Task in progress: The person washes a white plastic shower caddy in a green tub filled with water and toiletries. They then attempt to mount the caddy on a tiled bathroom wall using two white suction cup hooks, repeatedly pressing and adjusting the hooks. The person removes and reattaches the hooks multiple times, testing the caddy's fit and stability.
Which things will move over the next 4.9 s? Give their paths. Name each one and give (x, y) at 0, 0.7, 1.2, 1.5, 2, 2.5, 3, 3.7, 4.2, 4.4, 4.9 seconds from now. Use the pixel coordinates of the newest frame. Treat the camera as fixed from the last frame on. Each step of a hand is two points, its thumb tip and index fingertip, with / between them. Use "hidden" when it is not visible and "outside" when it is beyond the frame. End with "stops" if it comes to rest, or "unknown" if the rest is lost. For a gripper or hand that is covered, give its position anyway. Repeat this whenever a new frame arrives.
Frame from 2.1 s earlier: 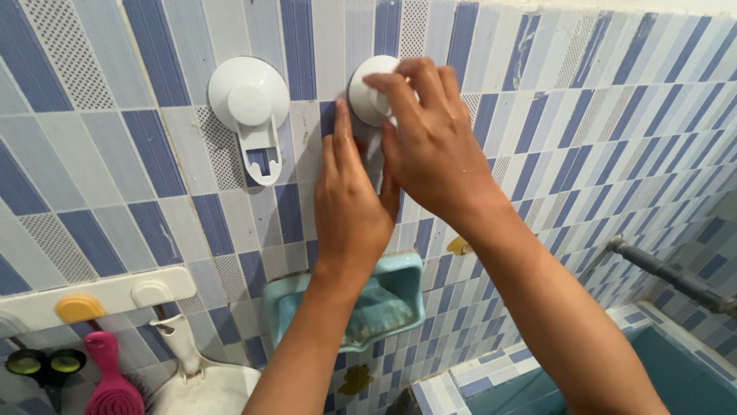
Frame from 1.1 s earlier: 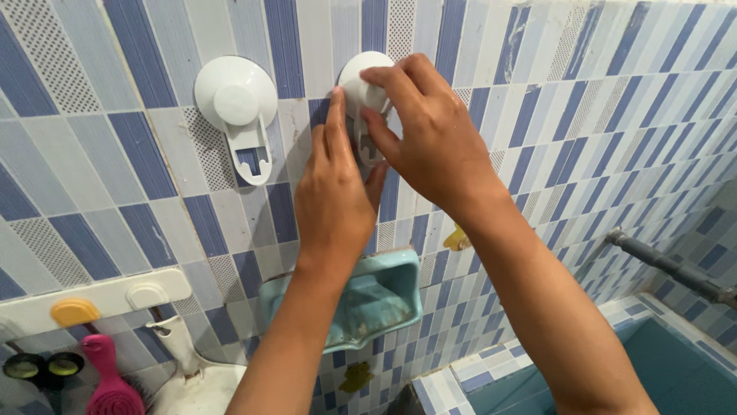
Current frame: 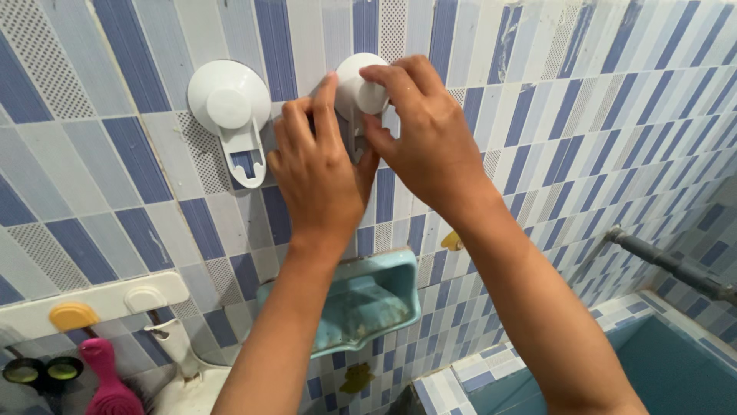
left hand: (379, 133)/(328, 77) (356, 140)/(322, 78) (370, 147)/(330, 82) (368, 143)/(332, 81) (364, 137)/(329, 79) (356, 130)/(331, 74) (327, 144)/(323, 81) (373, 147)/(323, 100) (386, 163)/(344, 153) (383, 161)/(349, 148) (362, 156)/(356, 144)
right hand: (365, 119)/(369, 67) (354, 118)/(368, 46) (368, 82)/(369, 50) (400, 68)/(386, 55) (389, 83)/(380, 53) (394, 93)/(377, 54) (348, 135)/(371, 47) (350, 108)/(380, 74) (348, 114)/(361, 73) (355, 112)/(352, 77) (357, 111)/(348, 79)

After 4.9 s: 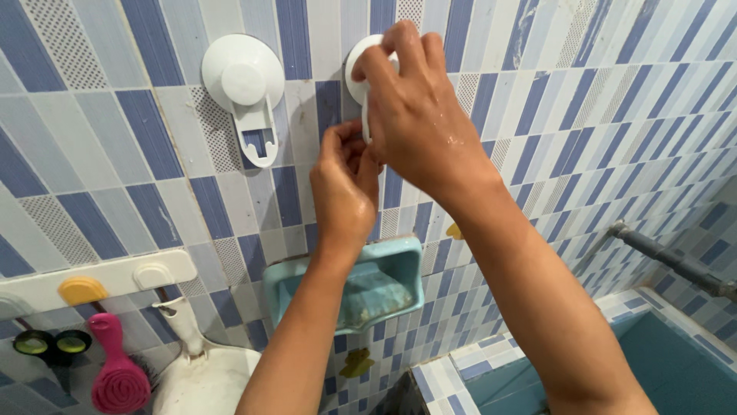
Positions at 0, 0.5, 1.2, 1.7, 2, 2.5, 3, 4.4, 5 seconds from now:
left hand: (374, 141)/(368, 129) (387, 148)/(339, 115) (383, 149)/(354, 140) (369, 121)/(347, 66) (370, 102)/(373, 45) (373, 101)/(359, 56) (366, 99)/(345, 54) (374, 103)/(355, 50) (374, 108)/(352, 47)
right hand: (372, 94)/(365, 59) (368, 95)/(369, 62) (355, 94)/(375, 45) (359, 88)/(371, 38) (350, 76)/(387, 17) (373, 95)/(391, 37) (369, 91)/(387, 46) (361, 79)/(383, 1) (371, 87)/outside

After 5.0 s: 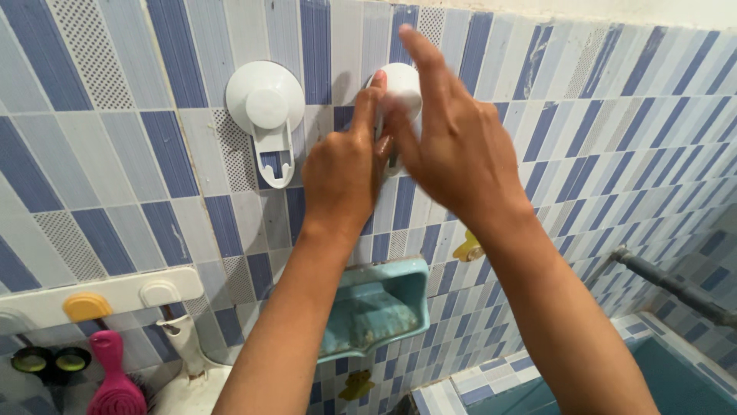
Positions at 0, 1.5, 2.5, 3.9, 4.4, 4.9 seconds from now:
white suction cup hook: (397, 97) (389, 99) (381, 79) (393, 114) (389, 110) (381, 83)
left hand: (394, 132)/(377, 74) (387, 127)/(367, 81) (382, 140)/(365, 88) (372, 155)/(363, 99) (379, 147)/(365, 101) (369, 147)/(363, 105)
right hand: (396, 114)/(411, 27) (375, 89)/(390, 67) (396, 67)/(410, 55) (365, 96)/(387, 76) (366, 94)/(369, 72) (390, 72)/(413, 70)

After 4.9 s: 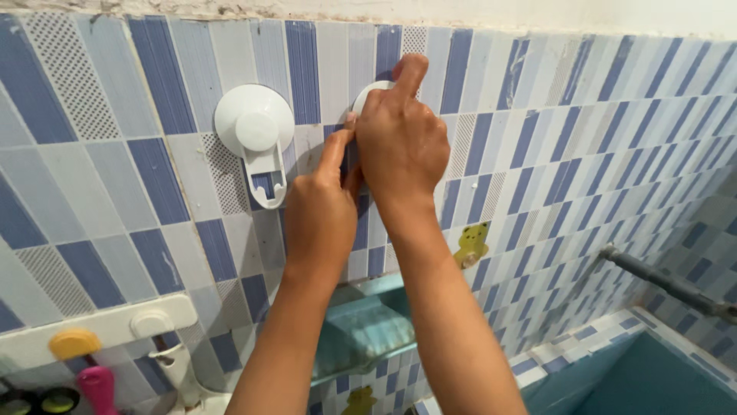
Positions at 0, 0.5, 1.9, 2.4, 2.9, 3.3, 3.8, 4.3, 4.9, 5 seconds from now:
white suction cup hook: (367, 101) (377, 127) (387, 122) (389, 129) hidden hidden hidden hidden hidden hidden
left hand: (359, 164)/(350, 123) (369, 165)/(351, 132) (358, 131)/(373, 105) (392, 233)/(384, 210) outside outside outside outside outside outside
right hand: (375, 91)/(398, 87) (359, 154)/(366, 107) (412, 122)/(402, 95) (425, 187)/(427, 148) outside/(626, 411) outside outside outside outside outside

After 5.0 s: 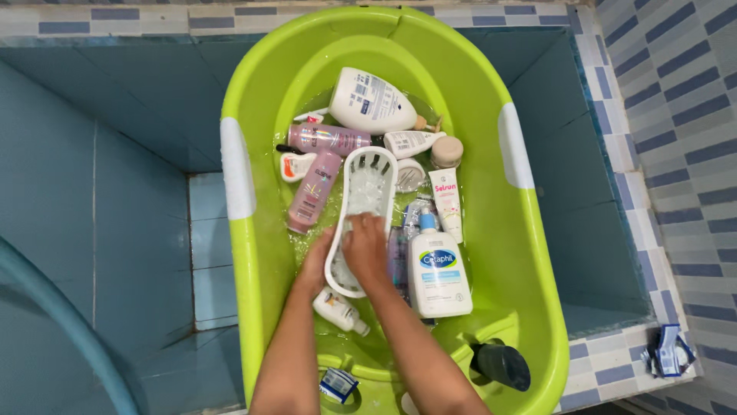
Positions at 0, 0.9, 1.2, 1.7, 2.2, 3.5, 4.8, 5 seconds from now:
white plastic shower caddy: (363, 217) (360, 240) (363, 225) (361, 246) (371, 202) (318, 228) (296, 377) (310, 396)
left hand: (327, 235)/(345, 231) (321, 212)/(329, 210) (331, 183)/(330, 163) (330, 233)/(329, 247) (334, 208)/(351, 210) (269, 193)/(299, 163) (197, 338)/(175, 323) (221, 347)/(214, 318)
right hand: (350, 236)/(352, 224) (365, 230)/(358, 226) (358, 219)/(351, 217) (376, 231)/(394, 229) (391, 195)/(409, 181) (352, 206)/(359, 185) (453, 265)/(428, 246) (461, 276)/(439, 266)

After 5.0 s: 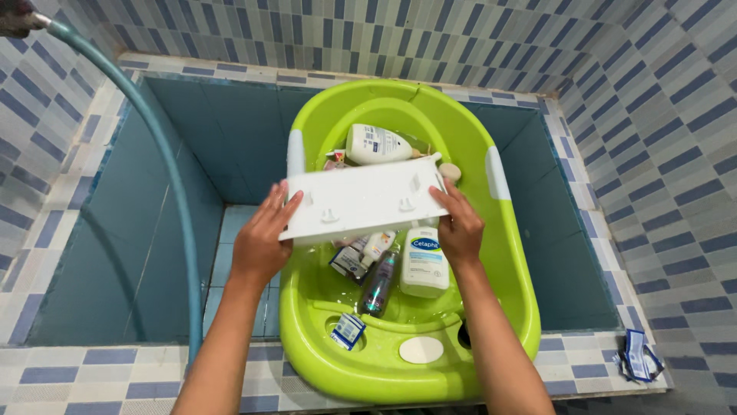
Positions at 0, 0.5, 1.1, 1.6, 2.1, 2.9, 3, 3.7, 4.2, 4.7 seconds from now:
white plastic shower caddy: (364, 199) (352, 217) (335, 218) (67, 350) hidden hidden hidden hidden hidden hidden
left hand: (294, 227)/(303, 191) (362, 250)/(375, 193) (333, 239)/(347, 221) outside unknown
right hand: (449, 204)/(435, 186) (443, 232)/(425, 208) (433, 222)/(415, 200) (177, 265)/(138, 239) unknown

